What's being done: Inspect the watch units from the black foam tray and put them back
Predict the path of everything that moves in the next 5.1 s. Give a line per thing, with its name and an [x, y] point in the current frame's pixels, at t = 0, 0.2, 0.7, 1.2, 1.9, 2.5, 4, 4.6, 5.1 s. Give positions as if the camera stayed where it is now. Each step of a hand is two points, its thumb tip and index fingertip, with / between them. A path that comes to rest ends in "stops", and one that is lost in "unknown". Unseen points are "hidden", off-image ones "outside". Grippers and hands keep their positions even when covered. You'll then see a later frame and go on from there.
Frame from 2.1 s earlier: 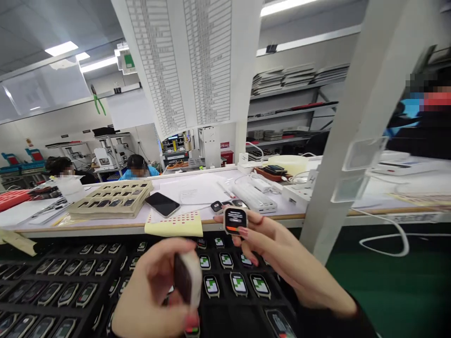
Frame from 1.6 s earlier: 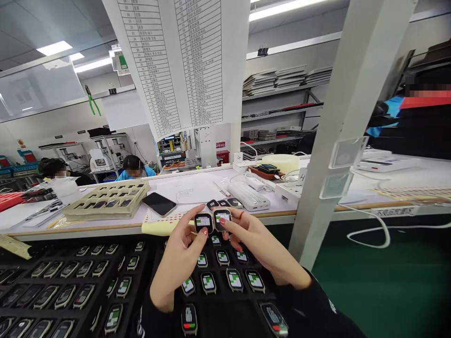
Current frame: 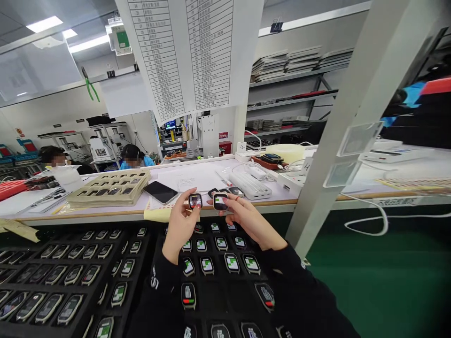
dark-cased smartwatch unit: [195, 200] [197, 200] [199, 202] [203, 203] [201, 203] [202, 203] [204, 205] [210, 268] [214, 295]
silver-cased smartwatch unit: [221, 201] [222, 200] [225, 201] [226, 198] [225, 199] [230, 196] [228, 200] [248, 247] [236, 291]
left hand: [201, 205]/[196, 189] [202, 206]/[198, 190] [202, 203]/[200, 191] [208, 207]/[204, 193] [209, 208]/[204, 193] [211, 210]/[204, 193] [212, 212]/[206, 195] [220, 286]/[214, 253] [217, 305]/[209, 265]
right hand: [221, 197]/[214, 198] [217, 202]/[213, 198] [228, 190]/[219, 196] [231, 191]/[219, 194] [230, 193]/[218, 194] [232, 196]/[223, 193] [231, 203]/[220, 193] [249, 266]/[239, 235] [246, 279]/[244, 276]

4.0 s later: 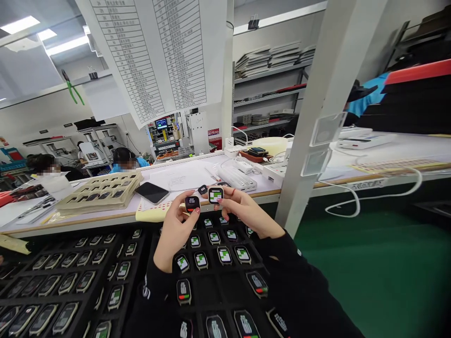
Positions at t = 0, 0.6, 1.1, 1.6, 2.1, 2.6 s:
dark-cased smartwatch unit: [192, 203] [202, 263] [209, 289] stops
silver-cased smartwatch unit: [216, 195] [237, 239] [230, 282] stops
silver-cased smartwatch unit: hidden [164, 267] [164, 267] [165, 263] [165, 260] [193, 263]
silver-cased smartwatch unit: hidden hidden [268, 252] [268, 252] [264, 251] [246, 250]
left hand: [199, 209]/[193, 193] [210, 279]/[204, 248] [210, 298]/[201, 260] [169, 263]/[164, 253] [173, 271]/[166, 253] [199, 266]/[193, 245]
right hand: [215, 199]/[206, 190] [235, 257]/[227, 229] [236, 269]/[234, 267] [258, 240]/[268, 247] [251, 237]/[259, 245] [240, 247]/[235, 241]

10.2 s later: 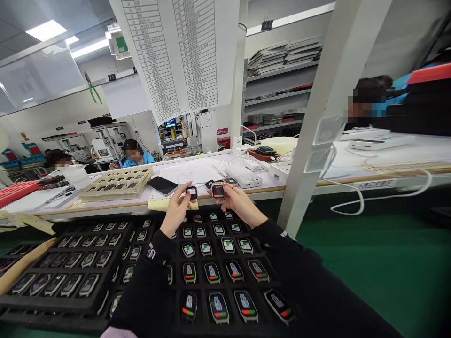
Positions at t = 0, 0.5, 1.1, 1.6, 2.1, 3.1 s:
silver-cased smartwatch unit: [192, 192] [191, 193] [194, 193] [193, 194] [194, 201] [201, 215]
silver-cased smartwatch unit: [218, 191] [217, 191] [220, 194] [220, 195] [218, 201] [266, 240]
left hand: [192, 192]/[192, 182] [194, 197]/[192, 183] [199, 200]/[195, 184] [200, 199]/[195, 184] [201, 207]/[196, 190] [208, 225]/[201, 202]
right hand: [219, 183]/[214, 186] [219, 185]/[213, 186] [221, 202]/[214, 187] [221, 200]/[214, 188] [218, 206]/[211, 193] [264, 247]/[263, 238]

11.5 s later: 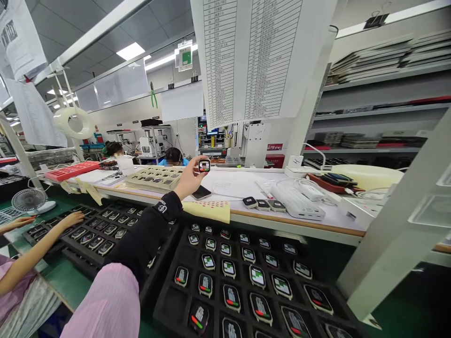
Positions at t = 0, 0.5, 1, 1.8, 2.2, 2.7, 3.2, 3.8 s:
silver-cased smartwatch unit: [204, 166] [199, 169] [249, 256] [278, 289] [280, 292] [278, 291] [275, 291] [276, 295]
left hand: [206, 174]/[206, 159] [203, 175]/[202, 162] [255, 275]/[253, 240] [287, 315]/[287, 272] [288, 316]/[289, 275] [286, 313]/[287, 274] [281, 312]/[283, 273] [287, 326]/[286, 277]

